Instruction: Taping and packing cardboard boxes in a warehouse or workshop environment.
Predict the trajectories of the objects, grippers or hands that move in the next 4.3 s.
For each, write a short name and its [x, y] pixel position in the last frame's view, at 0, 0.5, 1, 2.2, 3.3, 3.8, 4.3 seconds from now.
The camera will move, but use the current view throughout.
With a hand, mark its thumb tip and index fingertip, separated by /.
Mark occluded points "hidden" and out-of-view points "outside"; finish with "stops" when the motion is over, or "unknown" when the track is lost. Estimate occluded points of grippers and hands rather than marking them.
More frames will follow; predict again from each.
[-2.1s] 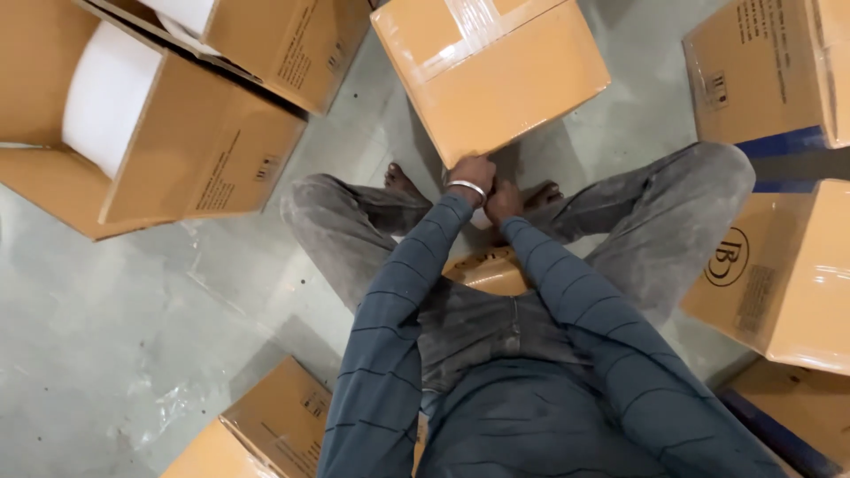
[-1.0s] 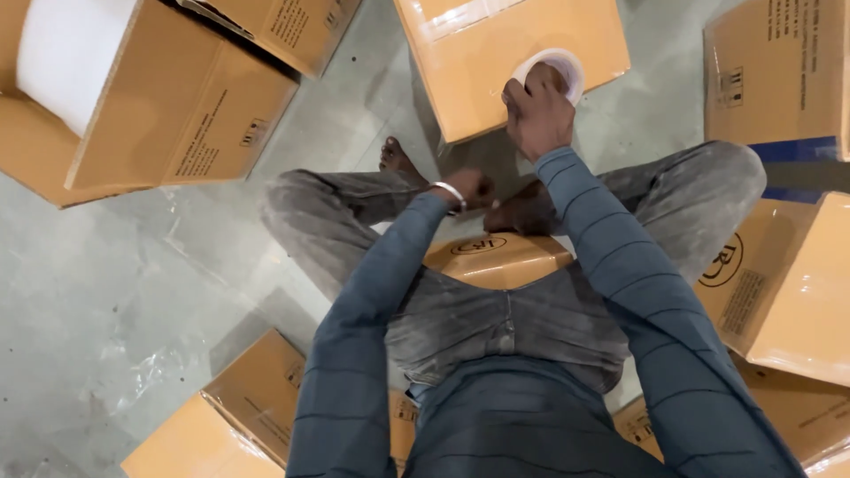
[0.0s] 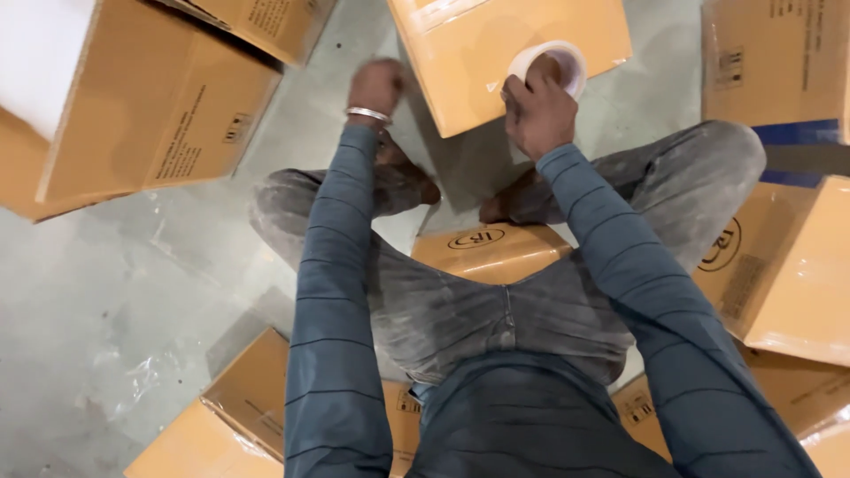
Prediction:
taped brown cardboard box: [509, 50] outside [548, 6] [485, 14] [427, 56] [458, 55] [433, 49]
roll of clear packing tape: [549, 73] [561, 72] [564, 77] [611, 92] [573, 125] [571, 120] [567, 107]
left hand: [415, 89]/[398, 83] [469, 132]/[445, 129] [469, 136]/[431, 126] [617, 58]/[602, 57] [550, 28]/[541, 6] [602, 65]/[576, 60] outside
right hand: [507, 95]/[511, 91] [521, 102]/[522, 79] [517, 96]/[522, 91] [608, 108]/[656, 78] [585, 132]/[598, 96] [580, 121]/[590, 94] [573, 107]/[600, 102]

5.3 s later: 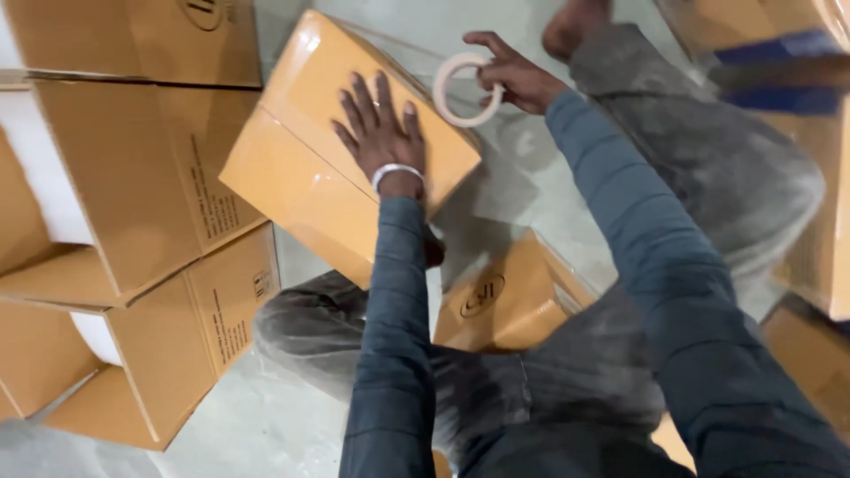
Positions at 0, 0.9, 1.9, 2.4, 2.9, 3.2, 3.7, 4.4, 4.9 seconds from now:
taped brown cardboard box: [348, 149] [353, 127] [345, 132] [356, 144] [363, 145] [359, 140] [352, 140] [352, 126] [351, 133]
roll of clear packing tape: [467, 90] [480, 189] [485, 188] [442, 32] [413, 23] [441, 63] [455, 88] [499, 128] [486, 182]
left hand: [411, 105]/[380, 72] [398, 41]/[357, 11] [322, 115]/[283, 96] [310, 203]/[257, 208] [427, 122]/[392, 88] [417, 116]/[386, 84] [409, 112]/[378, 80] [409, 98]/[377, 66] [405, 102]/[372, 71]
right hand: [484, 83]/[470, 40] [490, 182]/[491, 146] [487, 193]/[505, 166] [452, 42]/[473, 12] [422, 32]/outside [454, 64]/[458, 23] [469, 85]/[468, 53] [511, 125]/[509, 92] [500, 174]/[489, 147]

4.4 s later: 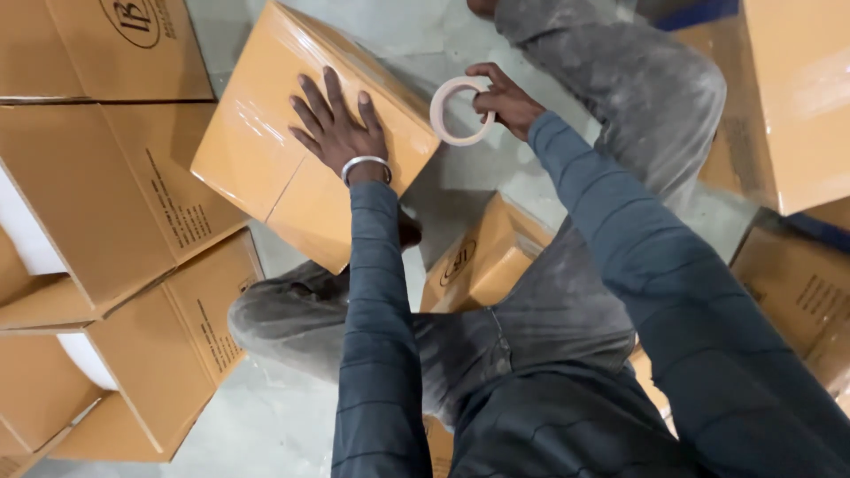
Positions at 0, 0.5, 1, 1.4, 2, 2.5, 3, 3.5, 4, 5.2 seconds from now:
taped brown cardboard box: [316, 133] [318, 141] [325, 192] [360, 179] [332, 189] [294, 180] [273, 180] [275, 173] [286, 174] [279, 161]
roll of clear packing tape: [462, 110] [462, 168] [442, 212] [459, 228] [445, 215] [410, 129] [310, 49] [393, 141] [414, 199] [393, 220]
left hand: [363, 95]/[327, 69] [360, 99]/[323, 74] [322, 73]/[282, 48] [364, 126]/[343, 127] [327, 150]/[292, 125] [243, 215]/[198, 217] [359, 161]/[323, 137] [334, 153]/[308, 130] [328, 150]/[302, 127] [314, 199]/[282, 175]
right hand: [472, 105]/[465, 73] [474, 158]/[459, 133] [444, 201]/[444, 195] [462, 217]/[459, 192] [445, 201]/[449, 172] [404, 109]/[428, 83] [318, 61]/[327, 11] [407, 139]/[401, 102] [426, 195]/[424, 164] [392, 206]/[407, 180]

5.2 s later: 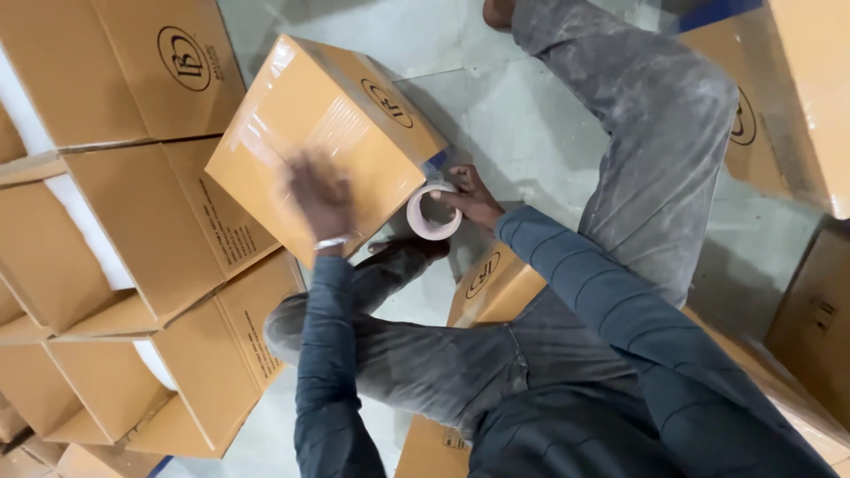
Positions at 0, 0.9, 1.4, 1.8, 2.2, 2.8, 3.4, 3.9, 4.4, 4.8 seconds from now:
roll of clear packing tape: [434, 211] [349, 48] [378, 77] [406, 115] [446, 187] [423, 214] [431, 231] [429, 232] [432, 178] [418, 145]
left hand: [356, 186]/[327, 161] [378, 132]/[354, 107] [361, 114]/[336, 89] [356, 117]/[333, 93] [354, 111]/[331, 87] [383, 117]/[344, 83] [351, 64]/[322, 36] [428, 182]/[421, 157] [292, 191]/[281, 208] [299, 189]/[261, 193]
right hand: [435, 196]/[450, 171] [355, 40]/[360, 37] [386, 76]/[395, 41] [411, 106]/[414, 72] [457, 180]/[455, 152] [428, 204]/[426, 183] [430, 227]/[432, 202] [431, 218]/[430, 197] [432, 163]/[437, 142] [414, 133]/[429, 114]

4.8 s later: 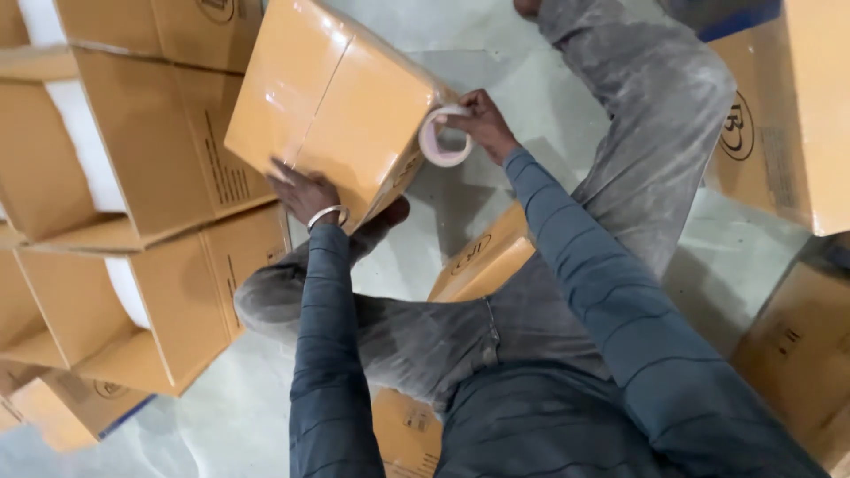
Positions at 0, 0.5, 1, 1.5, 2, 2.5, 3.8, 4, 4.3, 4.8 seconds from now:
taped brown cardboard box: [339, 113] [342, 106] [346, 113] [340, 112] [340, 114] [317, 123] [354, 122] [360, 114] [376, 147] [450, 259]
roll of clear packing tape: [446, 135] [444, 147] [442, 168] [439, 166] [443, 164] [480, 199] [518, 105] [480, 56] [460, 91] [467, 73]
left hand: [320, 165]/[281, 164] [450, 78]/[429, 94] [467, 108]/[470, 93] [467, 100]/[465, 88] [458, 99]/[453, 93] [416, 96]/[416, 85] [399, 130]/[392, 118] [358, 75]/[335, 62] [326, 56]/[301, 48] [459, 227]/[436, 185]
right hand: [444, 122]/[462, 105] [459, 114]/[445, 112] [446, 137]/[434, 136] [441, 130]/[430, 132] [447, 133]/[446, 130] [455, 176]/[456, 171] [509, 76]/[516, 75] [480, 38]/[480, 36] [456, 90]/[459, 86] [456, 65]/[464, 61]

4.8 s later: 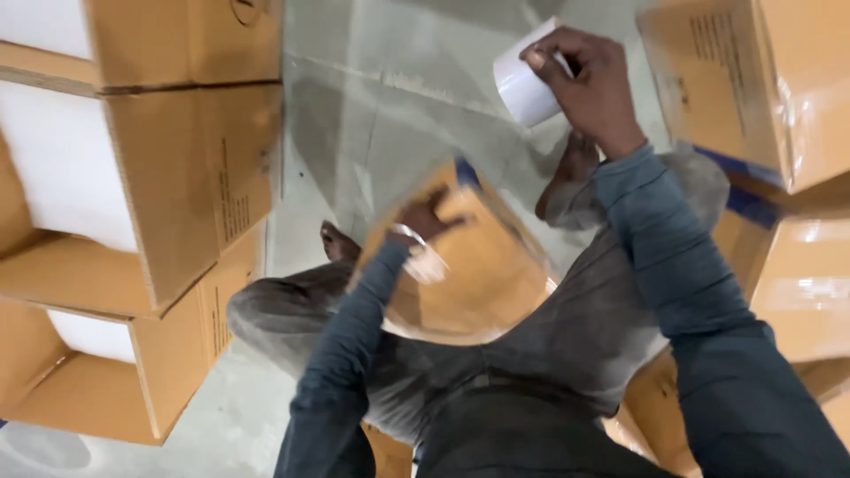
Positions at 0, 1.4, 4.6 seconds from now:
taped brown cardboard box: [454, 259] [510, 281] [526, 320]
roll of clear packing tape: [534, 74] [611, 92] [593, 129]
left hand: [468, 228]/[445, 183] [501, 233]/[479, 205] unknown
right hand: [528, 64]/[532, 62] [629, 50]/[614, 47] [591, 99]/[583, 89]

